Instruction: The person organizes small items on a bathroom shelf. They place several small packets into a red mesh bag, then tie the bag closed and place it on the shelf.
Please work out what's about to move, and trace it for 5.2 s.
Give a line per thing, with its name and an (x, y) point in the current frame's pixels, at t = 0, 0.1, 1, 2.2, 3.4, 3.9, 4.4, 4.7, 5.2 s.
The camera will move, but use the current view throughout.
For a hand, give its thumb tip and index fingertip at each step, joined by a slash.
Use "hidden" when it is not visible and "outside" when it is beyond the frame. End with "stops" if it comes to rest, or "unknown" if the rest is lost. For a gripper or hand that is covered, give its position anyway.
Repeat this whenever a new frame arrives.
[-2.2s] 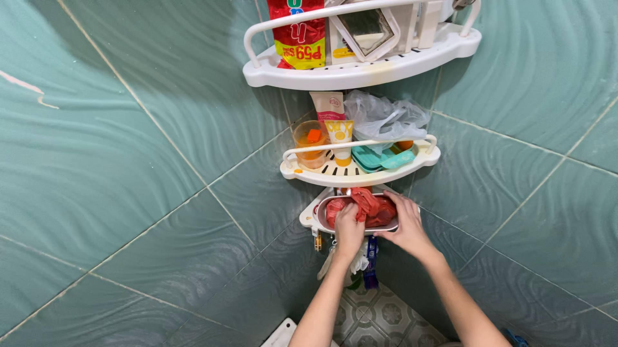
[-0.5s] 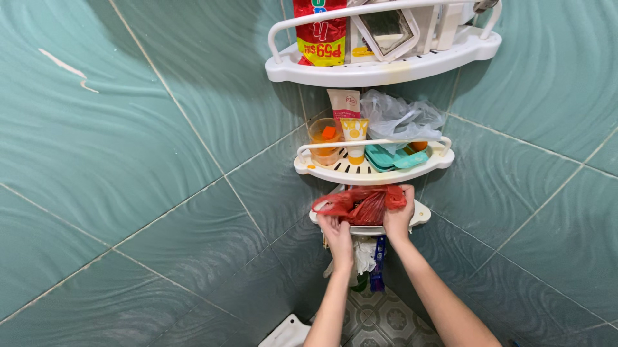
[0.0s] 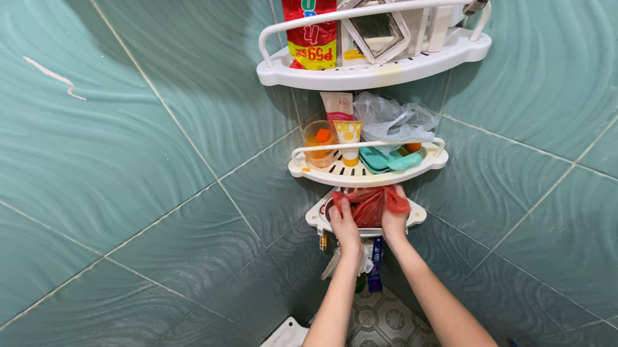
left hand: (343, 199)/(346, 197) (336, 198)/(345, 195) (335, 192)/(346, 189) (339, 193)/(350, 190) (362, 210)/(364, 196) (358, 216)/(361, 201) (343, 228)/(348, 215) (341, 228)/(346, 215) (332, 228)/(337, 214)
right hand: (385, 191)/(387, 182) (392, 189)/(388, 181) (391, 188)/(389, 192) (370, 199)/(373, 185) (376, 197)/(373, 187) (372, 202)/(368, 194) (381, 195)/(378, 192) (396, 208)/(393, 204) (402, 224)/(397, 215)

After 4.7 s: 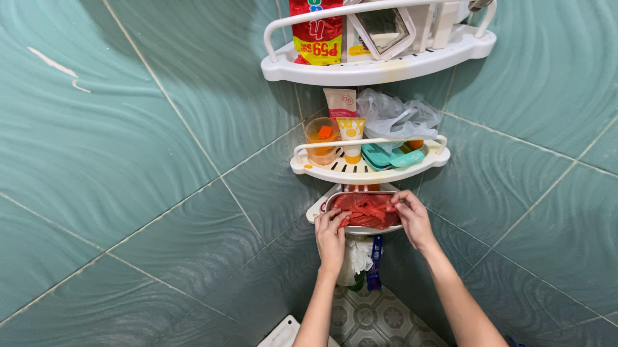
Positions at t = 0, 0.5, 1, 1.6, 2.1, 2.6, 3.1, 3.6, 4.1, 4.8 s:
left hand: (343, 226)/(348, 212) (334, 225)/(339, 211) (321, 219)/(327, 208) (318, 214)/(320, 208) (321, 205)/(324, 201) (329, 209)/(331, 202) (329, 211)/(331, 199) (333, 205)/(335, 200) (335, 215)/(316, 199) (346, 214)/(338, 209)
right hand: (398, 206)/(395, 202) (404, 222)/(399, 213) (413, 213)/(417, 200) (414, 211)/(419, 200) (407, 206)/(404, 195) (402, 203)/(395, 198) (420, 220)/(417, 209) (408, 207)/(415, 200) (385, 214)/(396, 199) (387, 204)/(395, 185)

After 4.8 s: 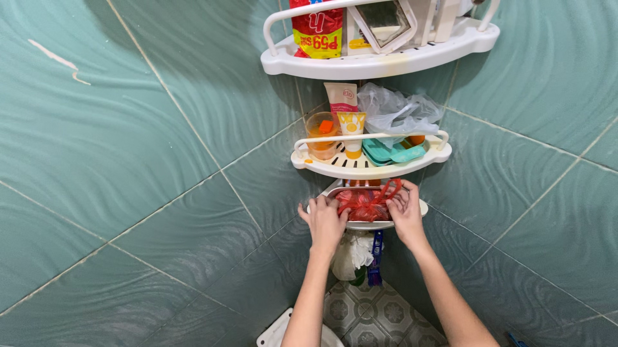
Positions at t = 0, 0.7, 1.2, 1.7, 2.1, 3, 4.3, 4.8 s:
red plastic bag: (365, 204) (371, 207) (373, 209) (367, 212) (368, 205) (367, 205) (377, 198) (371, 198)
left hand: (347, 211)/(339, 206) (359, 198)/(358, 194) (364, 195)/(355, 179) (358, 195)/(359, 187) (355, 195)/(352, 186) (356, 195)/(359, 190) (361, 207)/(370, 195) (362, 216)/(364, 200)
right hand: (388, 201)/(396, 182) (386, 200)/(390, 188) (386, 189)/(383, 184) (377, 206)/(378, 198) (381, 194)/(382, 187) (379, 202)/(376, 200) (383, 214)/(377, 206) (376, 211)/(374, 205)

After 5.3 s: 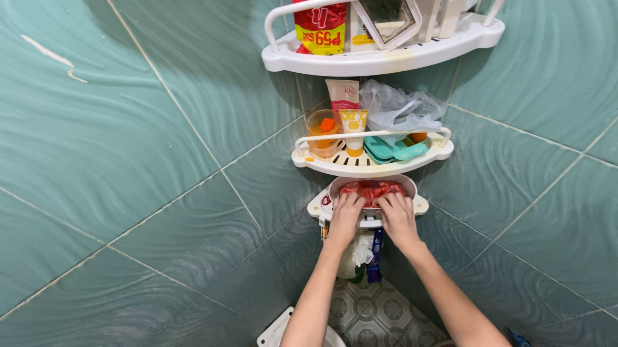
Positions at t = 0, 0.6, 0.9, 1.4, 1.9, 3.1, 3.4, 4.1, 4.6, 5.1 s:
left hand: (358, 210)/(365, 200) (351, 216)/(358, 207) (354, 213)/(359, 206) (355, 214)/(359, 206) (358, 210)/(353, 197) (353, 198)/(354, 188) (335, 196)/(330, 192) (330, 194)/(326, 187) (361, 191)/(365, 180) (361, 189)/(364, 186)
right hand: (382, 211)/(375, 200) (375, 218)/(370, 209) (376, 216)/(371, 207) (373, 214)/(372, 209) (373, 220)/(371, 203) (393, 193)/(394, 185) (418, 187)/(422, 181) (419, 184)/(425, 180) (398, 183)/(400, 175) (380, 200)/(381, 183)

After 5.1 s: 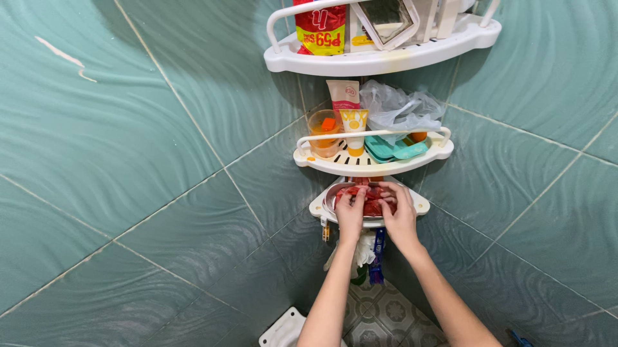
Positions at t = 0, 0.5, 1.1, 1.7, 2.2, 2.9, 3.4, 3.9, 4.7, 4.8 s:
left hand: (363, 190)/(366, 188) (364, 196)/(367, 192) (359, 200)/(361, 191) (363, 197)/(361, 191) (343, 200)/(338, 199) (326, 207)/(322, 209) (324, 205)/(320, 207) (341, 192)/(348, 193) (364, 195)/(366, 185) (365, 191)/(366, 187)
right hand: (381, 200)/(382, 183) (381, 198)/(377, 191) (376, 200)/(374, 196) (380, 189)/(383, 185) (396, 190)/(399, 187) (415, 185)/(420, 187) (418, 185)/(422, 186) (396, 185)/(397, 181) (370, 201)/(365, 189) (374, 200)/(373, 184)

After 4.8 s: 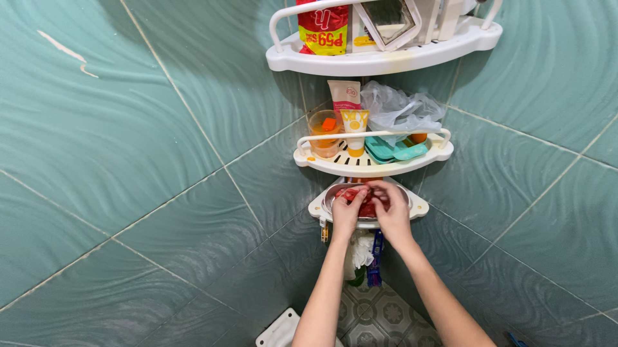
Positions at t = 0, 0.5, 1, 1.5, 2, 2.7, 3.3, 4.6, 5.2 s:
left hand: (365, 192)/(366, 188) (363, 193)/(368, 191) (362, 200)/(362, 191) (365, 203)/(362, 200) (356, 201)/(351, 198) (339, 207)/(334, 207) (336, 209)/(332, 209) (372, 202)/(364, 185) (363, 193)/(361, 185)
right hand: (374, 201)/(373, 185) (373, 200)/(375, 193) (373, 199)/(375, 195) (374, 194)/(372, 191) (389, 194)/(392, 191) (398, 194)/(398, 194) (402, 191)/(402, 192) (375, 194)/(374, 186) (371, 205)/(371, 195)

